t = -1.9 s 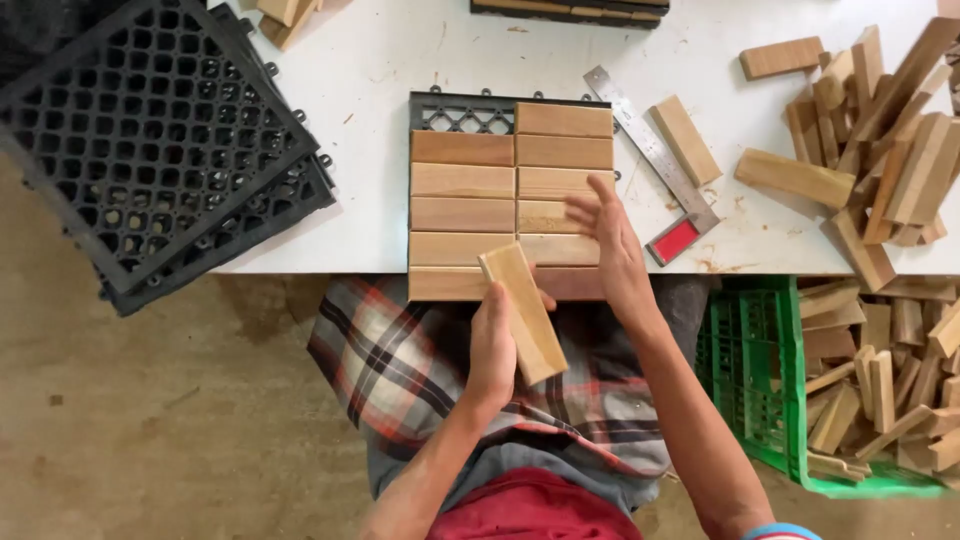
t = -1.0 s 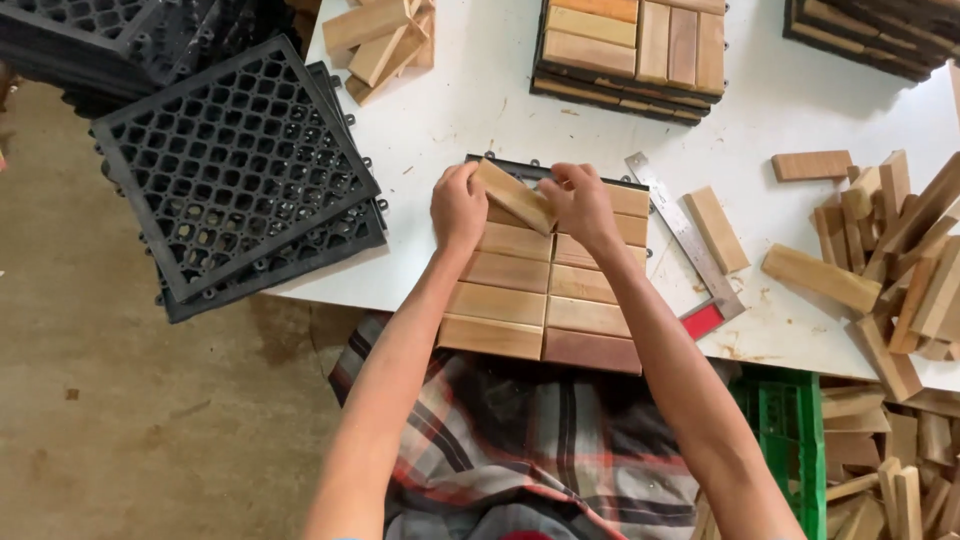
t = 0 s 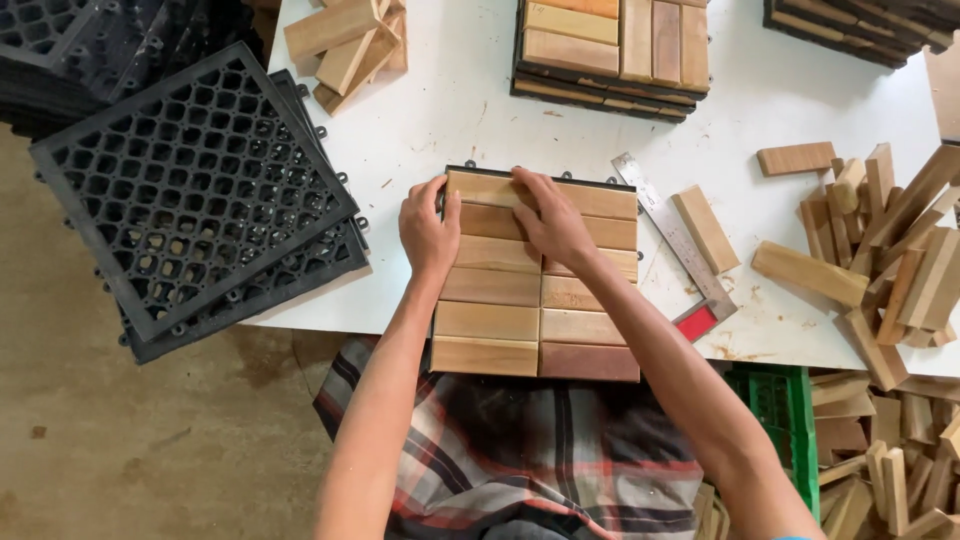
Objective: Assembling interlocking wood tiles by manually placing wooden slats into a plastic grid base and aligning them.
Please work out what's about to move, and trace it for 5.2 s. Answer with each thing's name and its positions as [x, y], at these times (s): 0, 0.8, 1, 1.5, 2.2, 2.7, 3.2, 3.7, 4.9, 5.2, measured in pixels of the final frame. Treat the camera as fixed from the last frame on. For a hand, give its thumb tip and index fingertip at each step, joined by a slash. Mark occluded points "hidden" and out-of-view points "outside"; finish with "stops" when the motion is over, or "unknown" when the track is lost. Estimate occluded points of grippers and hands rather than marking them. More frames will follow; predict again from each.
black plastic grid tile base with wooden slats: [538, 273] [538, 273] [538, 273] [535, 255] [527, 252] stops
yellowish wooden slat: [494, 189] [468, 176] stops
dark reddish-brown wooden slat: [590, 361] [590, 361] [590, 361] [590, 361] [590, 361] [590, 361] [590, 361] [607, 341] [596, 328] [616, 345]
pale cream wooden slat: [586, 327] [586, 327] [586, 327] [586, 327] [586, 327] [586, 327] [586, 327] [586, 327] [594, 306] [615, 323]
left hand: [451, 195]/[446, 182] [449, 197]/[449, 179] [497, 237]/[503, 218] [526, 278]/[503, 233] [519, 275]/[492, 232] [514, 278]/[486, 233] [510, 289]/[482, 245] stops
right hand: [518, 209]/[512, 171] [571, 283]/[589, 237] [563, 326]/[589, 276] [558, 310]/[580, 255] [601, 318]/[618, 280] [605, 326]/[638, 284] [562, 349]/[591, 294] [587, 335]/[642, 298] [587, 323]/[621, 283] [606, 320]/[656, 285]

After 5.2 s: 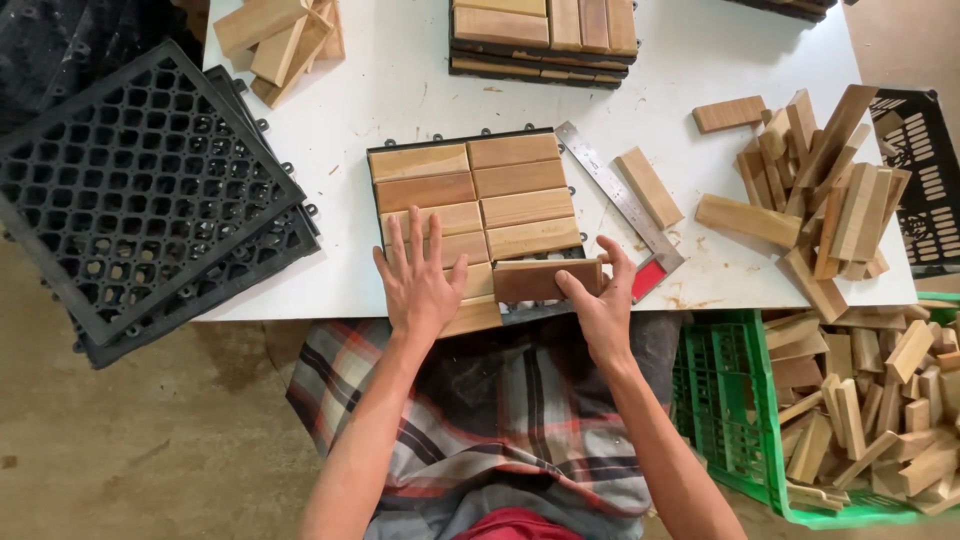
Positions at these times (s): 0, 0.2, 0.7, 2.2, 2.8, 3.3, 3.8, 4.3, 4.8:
dark reddish-brown wooden slat: [547, 282] [556, 279] [456, 271] [465, 259] [464, 260] [467, 255] [473, 263] [477, 263] [498, 261]
pale cream wooden slat: [547, 264] [554, 259] [471, 258] [476, 249] [477, 249] [480, 247] [484, 256] [488, 258] [469, 259]
light tan grained wooden slat: [534, 237] [534, 237] [532, 239] [532, 242] [547, 226] [574, 258] [572, 247] stops
left hand: [466, 261]/[436, 218] [465, 259]/[435, 218] [450, 235]/[448, 240] [458, 230]/[459, 235] [463, 228]/[457, 228] [463, 227]/[459, 227] [467, 227]/[470, 234] [457, 223]/[486, 248] [487, 215]/[453, 209]
right hand: [558, 277]/[602, 239] [580, 268]/[602, 241] [526, 263]/[547, 219] [535, 268]/[556, 227] [561, 235]/[565, 233] [560, 272]/[588, 261] [551, 258]/[585, 236] [555, 249]/[588, 238] [486, 304]/[511, 250]

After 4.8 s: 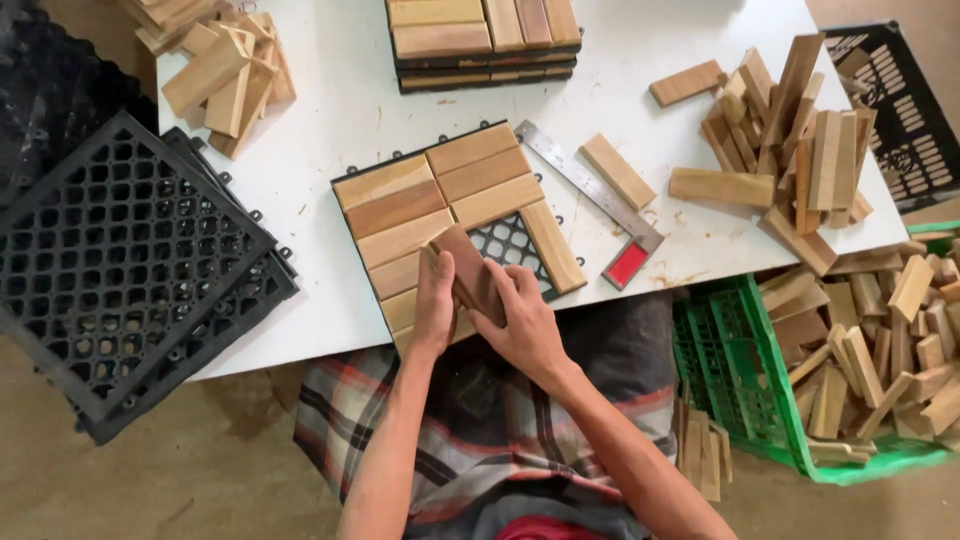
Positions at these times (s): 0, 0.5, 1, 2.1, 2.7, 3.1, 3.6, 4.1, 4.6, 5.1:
black plastic grid tile base with wooden slats: [458, 233] [458, 233] [458, 233] [458, 233] [458, 233] [458, 233] [458, 233] [458, 233] [458, 233] [443, 252]
dark reddish-brown wooden slat: [471, 276] [512, 255] [514, 246] [508, 267] stops
pale cream wooden slat: [446, 278] [456, 275] [461, 275] [494, 260] [486, 265] [395, 227] stops
light tan grained wooden slat: [552, 246] [552, 246] [552, 246] [552, 246] [552, 246] [546, 248] [337, 249] stops
left hand: [455, 231]/[425, 228] [442, 245]/[465, 245] [451, 251]/[477, 252] [465, 260]/[461, 244] [483, 280]/[478, 254] [501, 306]/[475, 261] [504, 341]/[478, 264] [501, 342]/[480, 276] [496, 339]/[473, 275] [460, 319]/[423, 286]
right hand: [472, 316]/[488, 260] [513, 287]/[532, 261] [518, 272]/[533, 254] [498, 285]/[505, 267] [488, 282]/[499, 248] [528, 252]/[547, 225] [498, 253]/[502, 224] [476, 243]/[495, 222] [486, 247]/[490, 223] [522, 290]/[522, 275]

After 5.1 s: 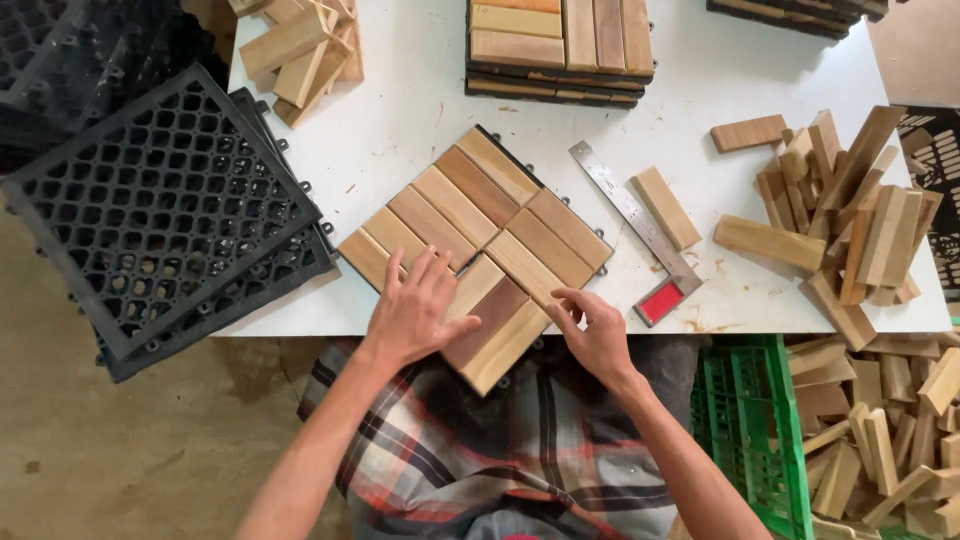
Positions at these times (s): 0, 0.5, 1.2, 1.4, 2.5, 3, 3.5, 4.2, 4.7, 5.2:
yellowish wooden slat: [369, 261] [369, 261] [508, 322] [506, 338] [460, 303] [457, 310] [448, 307] [449, 314] [454, 300] [455, 288]
medium brown wooden slat: [396, 239] [396, 239] [396, 239] [396, 239] [532, 288] [552, 308] [539, 280] [538, 265] [548, 266] [538, 306]
light peach wooden slat: [426, 225] [426, 225] [426, 225] [426, 225] [426, 225] [426, 225] [426, 225] [522, 276] [527, 267] [520, 297]
left hand: [485, 324]/[454, 285] [472, 288]/[436, 266] [472, 241]/[458, 217] [471, 240]/[460, 215] [487, 281]/[489, 272] [461, 275]/[463, 279] [454, 272]/[457, 278] [470, 261]/[465, 270] [466, 259]/[464, 267] [462, 257]/[461, 265]
right hand: [550, 306]/[553, 292] [570, 292]/[586, 275] [563, 310]/[594, 274] [548, 336]/[593, 293] [559, 283]/[592, 263] [520, 293]/[558, 237] [518, 304]/[538, 250] [527, 286]/[527, 236] [537, 289]/[538, 241] [505, 309]/[539, 280]

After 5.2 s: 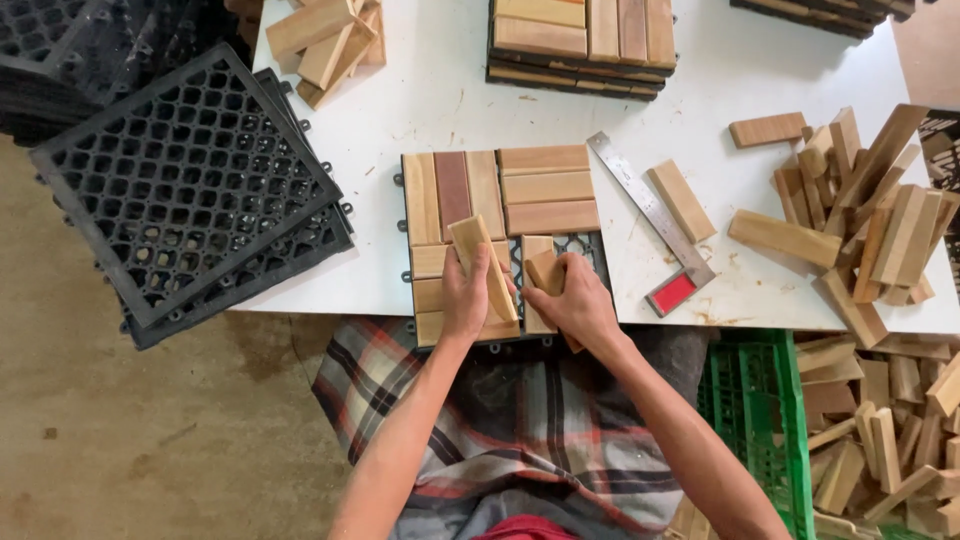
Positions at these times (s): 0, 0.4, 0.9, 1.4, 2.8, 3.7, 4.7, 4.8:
yellowish wooden slat: [483, 270] [487, 268] [501, 268] [599, 264] [605, 267] [609, 292] stops
medium brown wooden slat: [558, 294] [579, 275] [563, 275] [576, 290] stops
left hand: [483, 243]/[482, 251] [481, 241]/[482, 248] [487, 248]/[496, 236] [516, 267]/[520, 257] [509, 267]/[518, 266] [500, 260]/[514, 258] [529, 283]/[531, 277] [529, 285]/[532, 280]
right hand: [523, 297]/[557, 269] [547, 257]/[588, 237] [547, 290]/[569, 261] [575, 291]/[616, 252] [553, 279]/[582, 251] [526, 262]/[543, 246] [592, 250]/[582, 247] [584, 244]/[580, 246]

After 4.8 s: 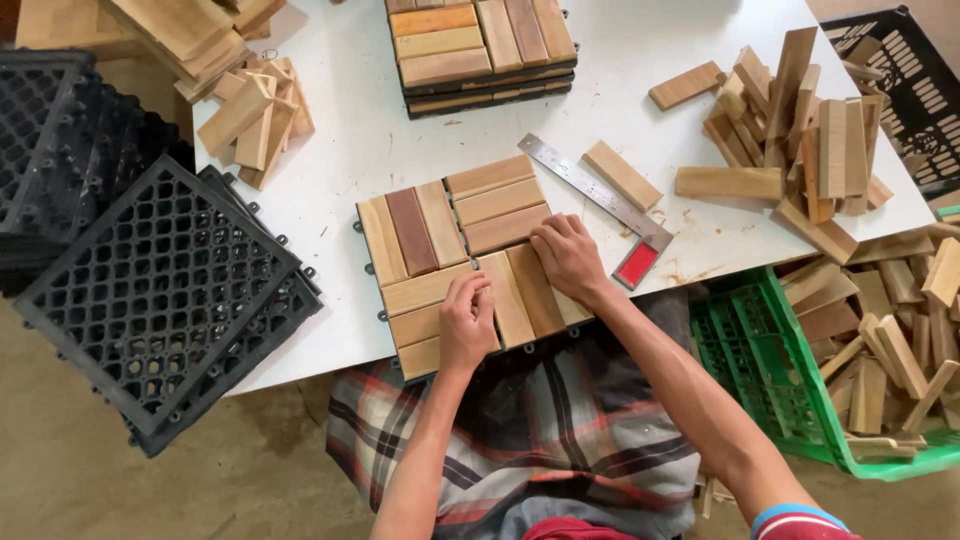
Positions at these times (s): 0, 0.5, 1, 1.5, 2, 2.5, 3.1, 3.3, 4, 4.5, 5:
black plastic grid tile base with wooden slats: [471, 261] [471, 261] [477, 258] [475, 252] [472, 249] [471, 252] [461, 240] [454, 249] [459, 252] [456, 252] [459, 265]
left hand: [489, 290]/[491, 284] [432, 352]/[435, 345] [434, 284]/[425, 276] [438, 281]/[427, 271] [440, 282]/[426, 269] [428, 363]/[383, 330] [418, 273]/[382, 237] [406, 328]/[361, 305] [355, 304]/[326, 290] [419, 352]/[385, 332] [399, 352]/[374, 333]
right hand: [533, 238]/[531, 240] [532, 236]/[538, 244] [502, 243]/[511, 240] [477, 256]/[477, 246] [457, 271]/[457, 260] [554, 329]/[580, 281] [497, 398]/[518, 348] [545, 312]/[574, 274] [499, 422]/[531, 363] [549, 282]/[576, 242] [540, 346]/[570, 286]

